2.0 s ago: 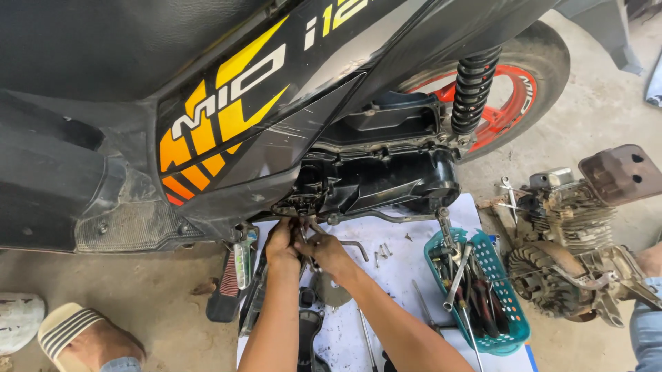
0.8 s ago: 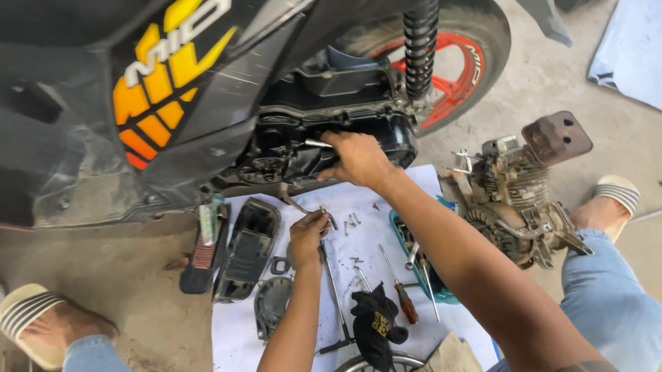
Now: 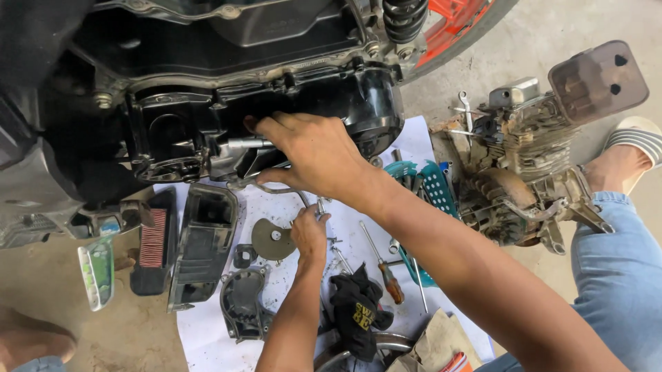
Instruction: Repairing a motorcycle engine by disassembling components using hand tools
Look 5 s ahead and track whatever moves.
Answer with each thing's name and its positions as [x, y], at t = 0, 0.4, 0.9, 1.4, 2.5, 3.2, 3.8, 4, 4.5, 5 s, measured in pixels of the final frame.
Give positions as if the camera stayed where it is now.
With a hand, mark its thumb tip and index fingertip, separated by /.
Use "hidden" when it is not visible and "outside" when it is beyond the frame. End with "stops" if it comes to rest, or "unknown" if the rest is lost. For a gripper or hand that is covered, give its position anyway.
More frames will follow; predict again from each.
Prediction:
silver Y-shaped socket wrench: [253, 144] [272, 260] [335, 201] [338, 202] [338, 208] [322, 124] [304, 126] [313, 120] [331, 93] [328, 102]
left hand: [328, 217]/[318, 208] [335, 213]/[320, 201] [334, 219]/[324, 193] [329, 221]/[321, 190] [331, 222]/[323, 192] [272, 177]/[220, 126] [273, 167]/[216, 113] [274, 161]/[227, 102] [285, 154]/[229, 90] [283, 162]/[236, 102]
right hand: [261, 183]/[262, 129] [280, 242]/[274, 237] [336, 209]/[330, 191] [337, 208]/[334, 200] [334, 215]/[333, 200] [317, 181]/[325, 117] [312, 176]/[319, 106] [318, 169]/[329, 97] [331, 152]/[343, 75] [332, 162]/[341, 88]

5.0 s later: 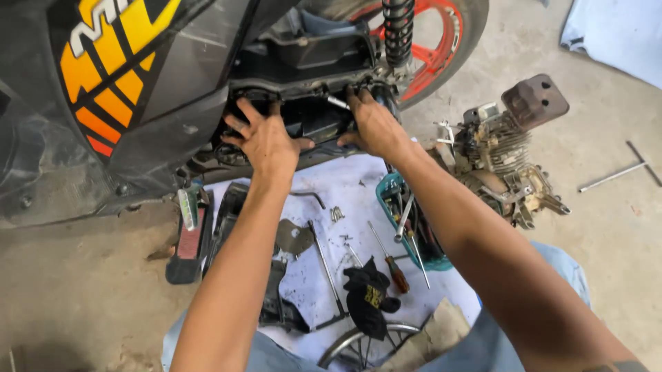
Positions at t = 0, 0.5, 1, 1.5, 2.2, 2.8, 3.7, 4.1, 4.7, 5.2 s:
silver Y-shaped socket wrench: [339, 103] [338, 103] [339, 112] [337, 111] [421, 108] [411, 122] [384, 141] [384, 144] [379, 140] [392, 153]
left hand: [307, 146]/[275, 103] [306, 147]/[274, 102] [311, 155]/[281, 105] [310, 153]/[277, 105] [281, 160]/[273, 123] [399, 136]/[409, 115] [382, 113]/[372, 118] [382, 119]/[372, 122] [422, 114]/[423, 88] [335, 160]/[307, 90]
right hand: [342, 146]/[348, 94] [340, 146]/[347, 96] [347, 152]/[354, 104] [342, 153]/[350, 98] [424, 127]/[420, 119] [415, 132]/[413, 126] [388, 150]/[380, 146] [389, 148]/[381, 146] [383, 143]/[374, 149] [388, 139]/[388, 140]

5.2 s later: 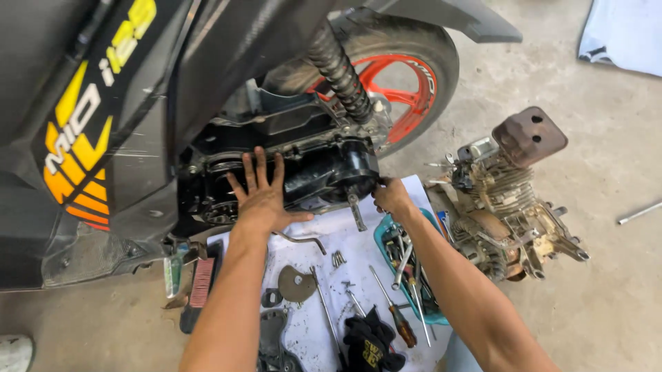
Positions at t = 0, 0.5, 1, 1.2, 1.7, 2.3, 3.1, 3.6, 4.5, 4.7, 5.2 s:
left hand: [309, 219]/[278, 159] [291, 217]/[282, 154] [284, 218]/[274, 150] [285, 216]/[273, 148] [284, 215]/[274, 148] [284, 212]/[273, 146] [283, 212]/[275, 145] [284, 212]/[274, 145] [289, 214]/[278, 148] stops

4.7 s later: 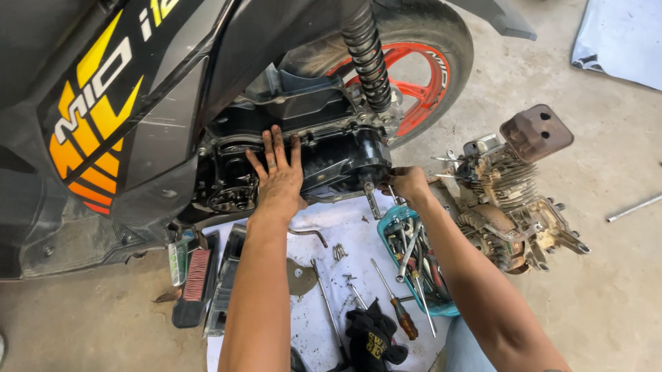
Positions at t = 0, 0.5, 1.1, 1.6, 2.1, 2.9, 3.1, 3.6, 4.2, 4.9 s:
silver Y-shaped socket wrench: [393, 192] [398, 187] [393, 179] [401, 173] [391, 169] [342, 212] [340, 211] [331, 221] [331, 227] [350, 208]
left hand: [299, 208]/[293, 136] [297, 207]/[296, 135] [301, 207]/[295, 135] [301, 207]/[284, 133] [294, 203]/[275, 131] [286, 181]/[272, 113] [274, 173]/[274, 116] [263, 174]/[276, 120] [275, 175]/[277, 117] [315, 183]/[313, 174]
right hand: [388, 178]/[388, 171] [387, 180]/[389, 178] [384, 164]/[388, 164] [386, 158]/[391, 161] [380, 160]/[383, 167] [319, 217]/[320, 218] [334, 224]/[333, 221] [334, 233]/[331, 223] [328, 236]/[327, 216] [351, 198]/[347, 194]

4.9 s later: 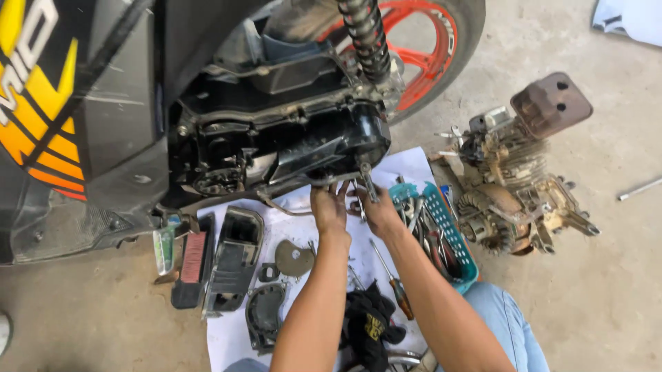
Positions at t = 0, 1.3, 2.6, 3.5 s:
left hand: [321, 174]/[319, 165] [338, 171]/[334, 167] [345, 176]/[343, 174] [342, 190]/[340, 185]
right hand: [359, 190]/[356, 185] [360, 191]/[362, 181] [361, 175]/[354, 179] [357, 173]/[356, 180]

